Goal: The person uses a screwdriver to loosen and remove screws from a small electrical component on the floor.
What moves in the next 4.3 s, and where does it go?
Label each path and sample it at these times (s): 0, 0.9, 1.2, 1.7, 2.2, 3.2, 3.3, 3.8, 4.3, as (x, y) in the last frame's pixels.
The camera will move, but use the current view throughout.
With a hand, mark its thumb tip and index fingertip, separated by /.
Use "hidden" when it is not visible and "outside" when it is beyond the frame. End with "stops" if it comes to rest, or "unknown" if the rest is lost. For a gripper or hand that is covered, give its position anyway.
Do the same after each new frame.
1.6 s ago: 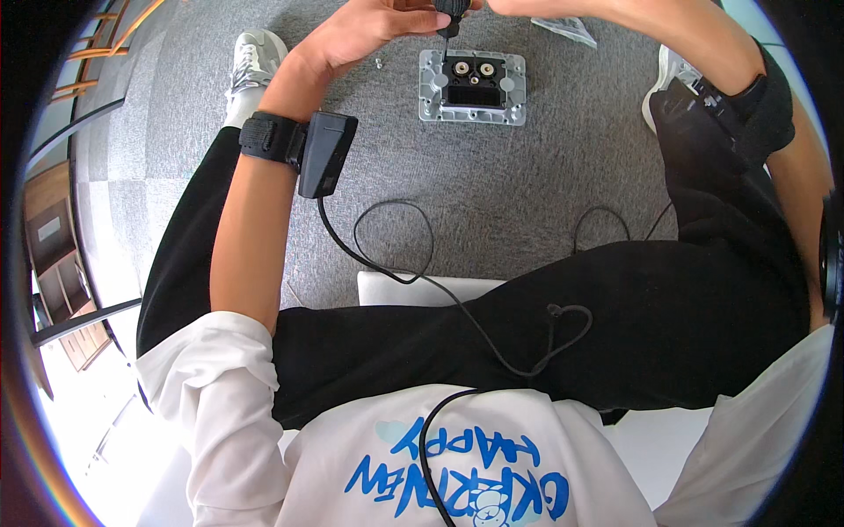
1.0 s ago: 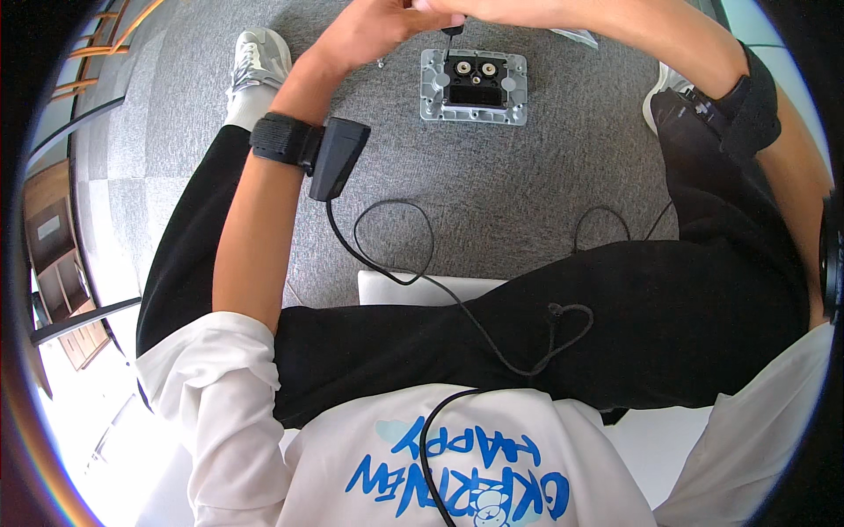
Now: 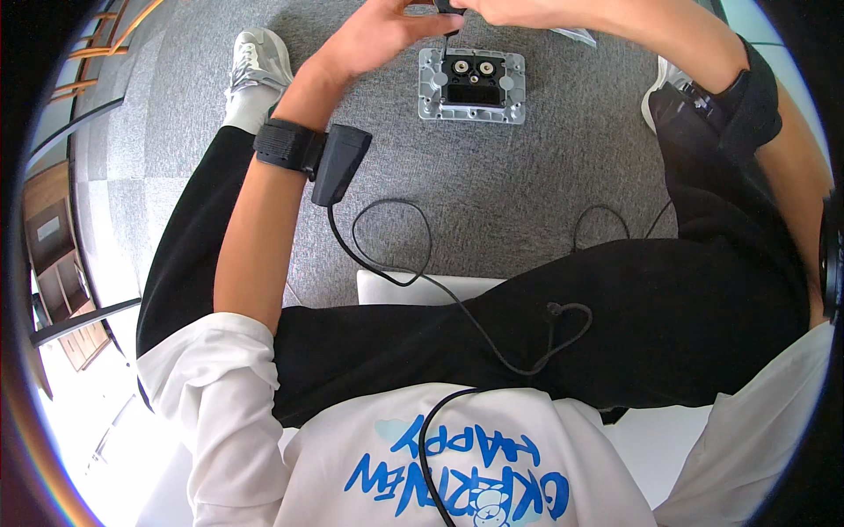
black and yellow screwdriver: (450, 11) (447, 17) (439, 19) (446, 17) (449, 19) stops
left hand: (455, 28)/(464, 4) (450, 36)/(463, 12) (441, 30)/(460, 6) (448, 35)/(458, 15) (459, 33)/(462, 6) (442, 11)/(451, 8) (440, 8)/(452, 9) (454, 18)/(449, 9) (449, 30)/(447, 12)
right hand: (452, 1)/outside outside (442, 6)/outside outside (426, 1)/outside outside outside outside outside

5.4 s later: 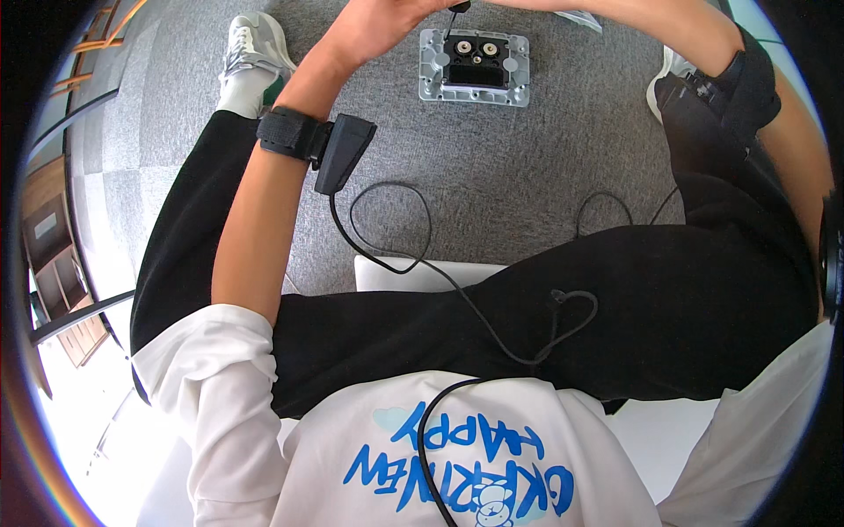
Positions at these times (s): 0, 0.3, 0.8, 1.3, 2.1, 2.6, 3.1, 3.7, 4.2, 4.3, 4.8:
black and yellow screwdriver: (459, 7) (462, 5) (472, 3) (542, 7) (616, 39) (590, 34) (610, 42) (623, 52) (631, 57) (632, 60) (622, 62)
left hand: outside outside outside (449, 40)/(430, 37) (429, 36)/(418, 45) (428, 37)/(411, 40) (425, 35)/(414, 33) (431, 37)/(411, 29) (436, 40)/(419, 30) stops
right hand: outside outside outside outside outside outside (630, 0)/outside (645, 13)/outside (653, 11)/outside (657, 13)/(637, 1) (659, 12)/outside

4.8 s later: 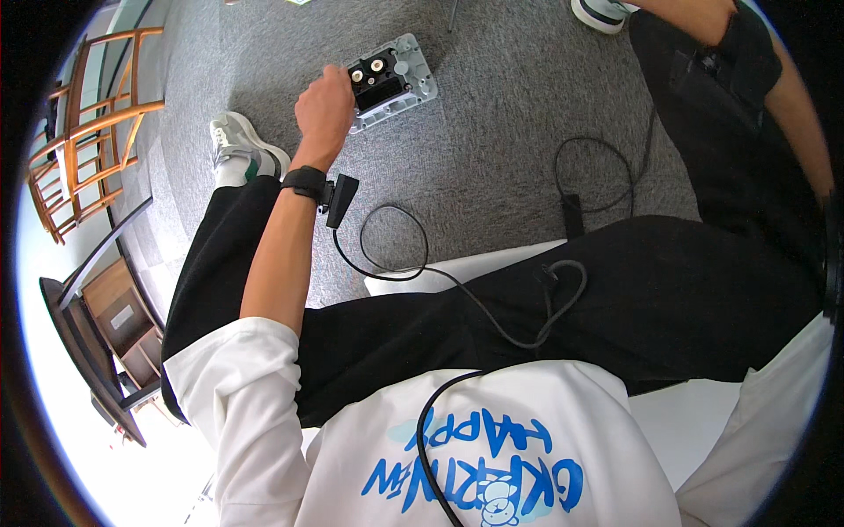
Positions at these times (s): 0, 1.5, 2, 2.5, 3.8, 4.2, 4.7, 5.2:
black and yellow screwdriver: (454, 12) (464, 16) (464, 18) (468, 23) outside outside (389, 6) (402, 6)
left hand: (345, 75)/(333, 83) (343, 76)/(331, 81) (348, 72)/(332, 79) (346, 67)/(333, 76) (355, 88)/(350, 85) (340, 90)/(331, 87) (299, 111)/(294, 111) (306, 96)/(289, 90)

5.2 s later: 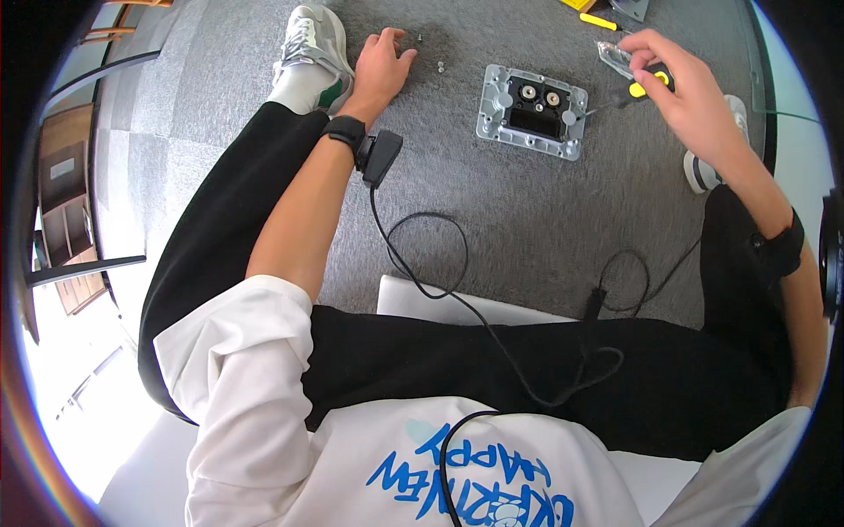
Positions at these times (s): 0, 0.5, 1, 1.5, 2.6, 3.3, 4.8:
black and yellow screwdriver: (633, 91) (641, 89) (640, 80) (641, 82) (632, 84) (651, 84) (618, 77)
small silver screw: (419, 37) (424, 45) (427, 53) (431, 61) stops
left hand: (413, 51)/(400, 33) (410, 42)/(408, 38) (417, 49)/(411, 45) (425, 60)/(423, 53) (427, 63)/(422, 58) (447, 25)/(439, 10) (510, 94)/(521, 73)
right hand: (639, 68)/(623, 46) (655, 73)/(636, 48) (656, 64)/(634, 37) (652, 67)/(645, 47) (647, 66)/(639, 45) (649, 67)/(647, 47) (618, 60)/(640, 58)

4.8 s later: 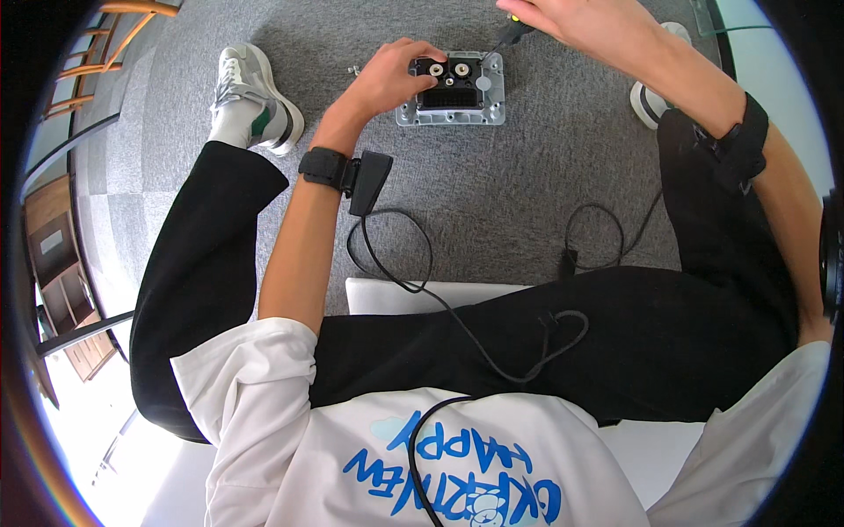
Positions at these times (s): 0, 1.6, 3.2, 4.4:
black and yellow screwdriver: (516, 29) (526, 28) (525, 30) (495, 50)
right hand: (509, 12)/(534, 3) (524, 4)/(554, 2) (539, 12)/(553, 6) (477, 22)/(530, 18)

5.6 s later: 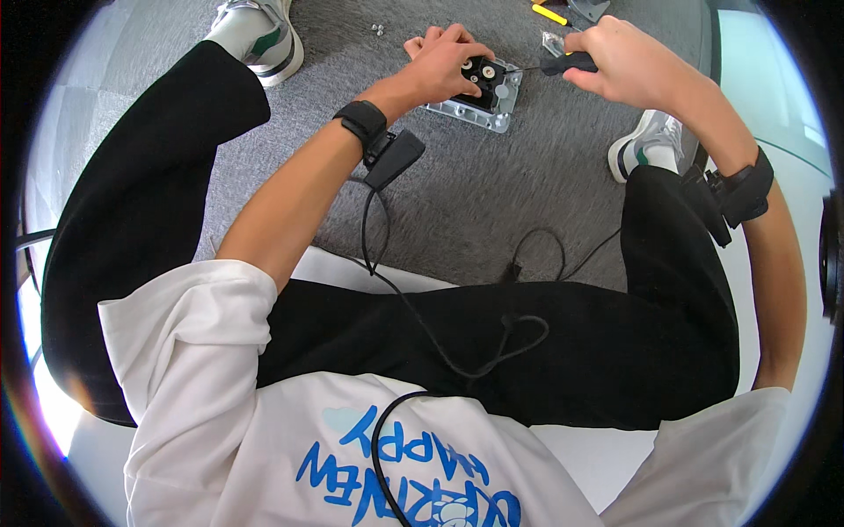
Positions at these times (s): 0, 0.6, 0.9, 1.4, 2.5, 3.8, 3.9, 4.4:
black and yellow screwdriver: (562, 63) (519, 56) (559, 42) (554, 53) (574, 43) (576, 58) stops
left hand: (471, 94)/(489, 62) (485, 89)/(504, 53) (541, 67)/(566, 45) (550, 64)/(556, 52) (556, 59)/(570, 41) (573, 71)/(586, 53) (573, 68)/(582, 52) (561, 74)/(577, 58)
right hand: (583, 74)/(576, 52) (547, 61)/(536, 46) (545, 49)/(566, 37) (580, 40)/(593, 37) (576, 46)/(572, 18) (600, 44)/(605, 38) (602, 62)/(607, 54) (594, 39)/(619, 44)

